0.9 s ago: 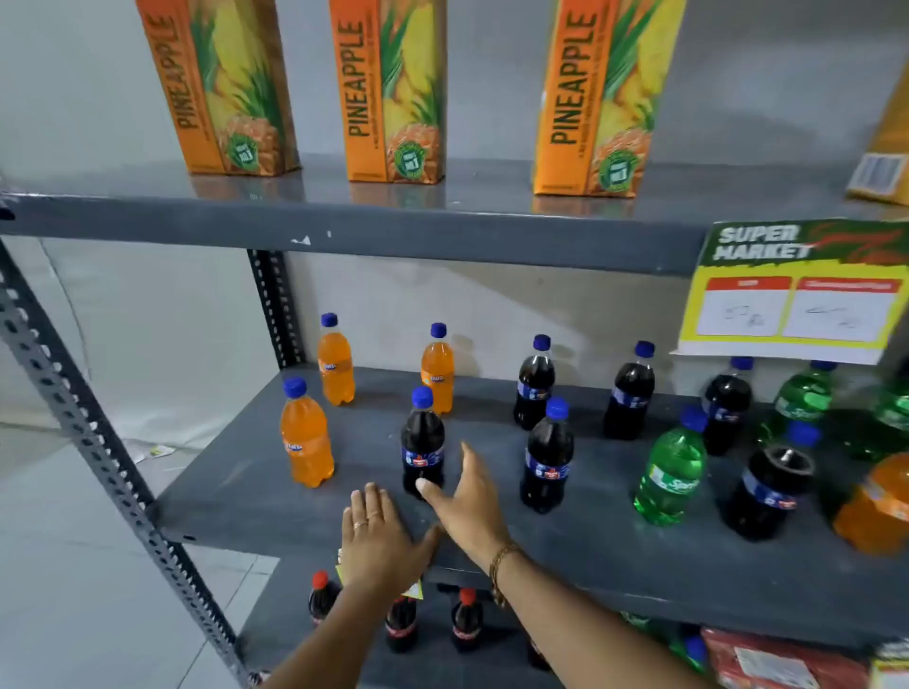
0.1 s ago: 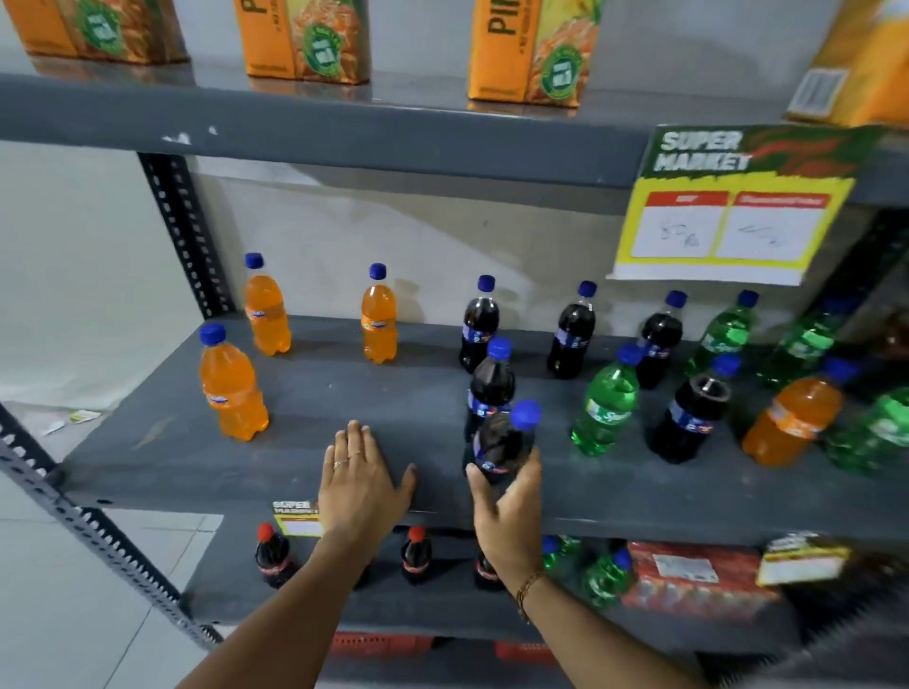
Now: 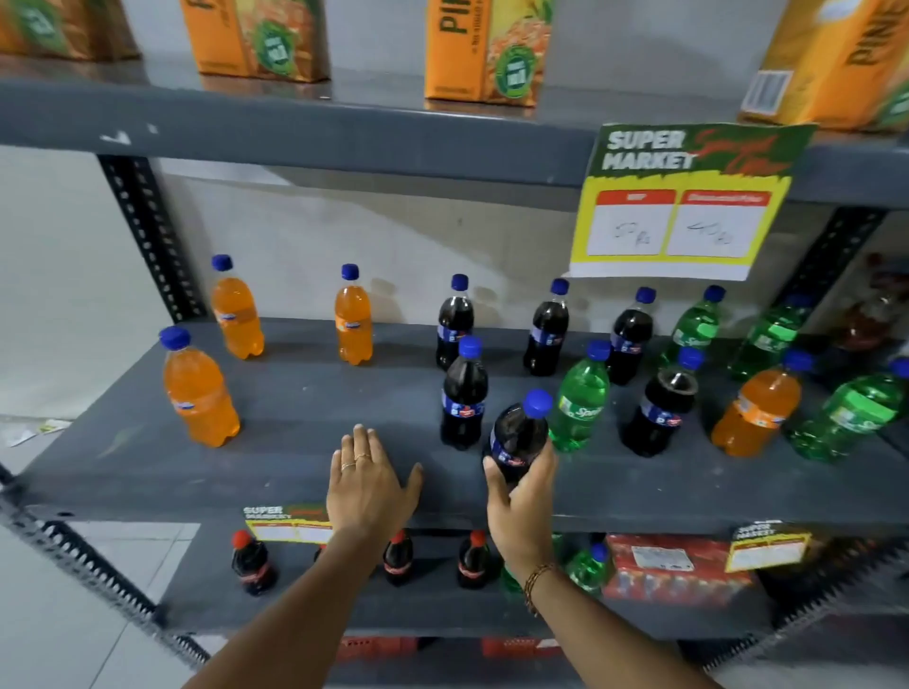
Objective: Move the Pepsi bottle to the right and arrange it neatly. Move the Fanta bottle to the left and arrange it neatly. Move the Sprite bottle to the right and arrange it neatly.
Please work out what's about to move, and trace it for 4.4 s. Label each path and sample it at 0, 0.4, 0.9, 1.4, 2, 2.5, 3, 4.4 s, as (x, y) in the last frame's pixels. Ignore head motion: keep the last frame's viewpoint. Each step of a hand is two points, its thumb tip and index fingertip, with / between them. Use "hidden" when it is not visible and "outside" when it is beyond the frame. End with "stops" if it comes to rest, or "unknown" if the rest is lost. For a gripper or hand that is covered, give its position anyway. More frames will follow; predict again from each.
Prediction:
Pepsi bottle with blue cap: (517, 436) (545, 422) stops
orange Fanta bottle: (758, 408) (758, 408) (758, 408) (770, 411) (653, 470) (383, 384) (362, 383) (366, 391)
green Sprite bottle: (579, 399) (579, 399) (579, 399) (579, 399) (579, 399) (579, 399) (579, 399) (644, 445)
left hand: (418, 459)/(366, 422) (447, 455)/(393, 426) (454, 455)/(399, 431) (463, 453)/(407, 428) (423, 448)/(408, 437) (346, 459)/(325, 439) (336, 456)/(319, 436) (470, 481)/(450, 455)
right hand: (489, 458)/(534, 425) (525, 445)/(570, 410) (725, 444)/(775, 451) (721, 430)/(771, 425) (591, 477)/(654, 454) (340, 417)/(390, 392) (323, 423)/(374, 395) (608, 466)/(646, 445)

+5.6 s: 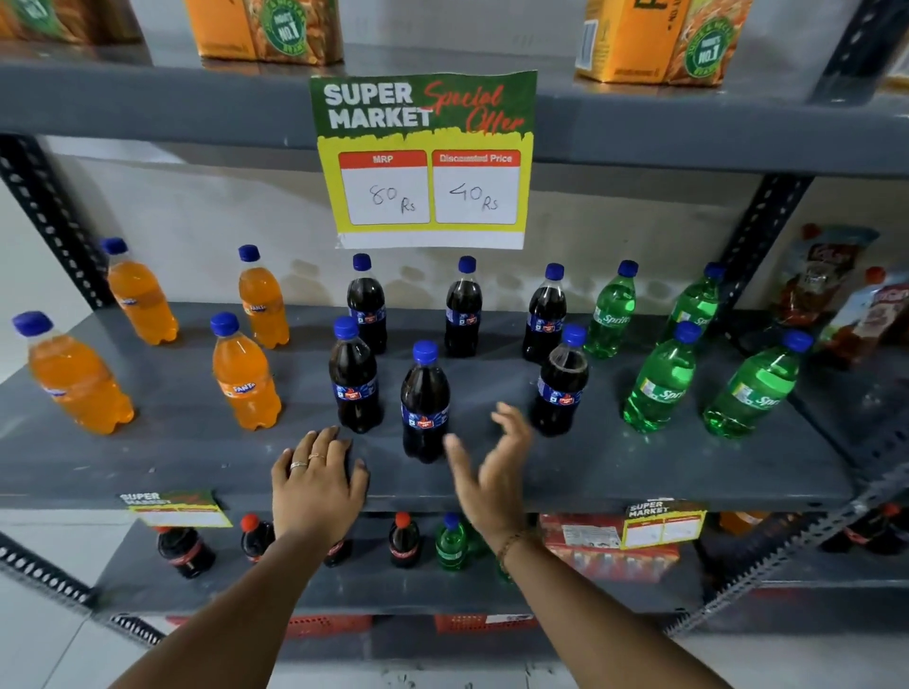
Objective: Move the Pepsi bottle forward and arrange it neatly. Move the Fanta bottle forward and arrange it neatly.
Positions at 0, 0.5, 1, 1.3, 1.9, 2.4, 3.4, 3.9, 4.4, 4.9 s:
Pepsi bottle with blue cap: (425, 405) (467, 380) stops
left hand: (359, 460)/(344, 447) (354, 464)/(341, 456) (377, 418)/(337, 387) (371, 413)/(342, 383) (452, 447)/(440, 427) (561, 433)/(521, 389) (446, 430)/(439, 437) (148, 413)/(51, 400) (108, 412)/(87, 398) (106, 415)/(46, 397)
right hand: (450, 434)/(485, 407) (441, 411)/(475, 384) (444, 418)/(480, 384) (443, 419)/(479, 390) (538, 436)/(562, 426) (624, 414)/(664, 399) (502, 464)/(514, 456) (238, 428)/(296, 384) (223, 423)/(249, 396) (218, 422)/(274, 395)

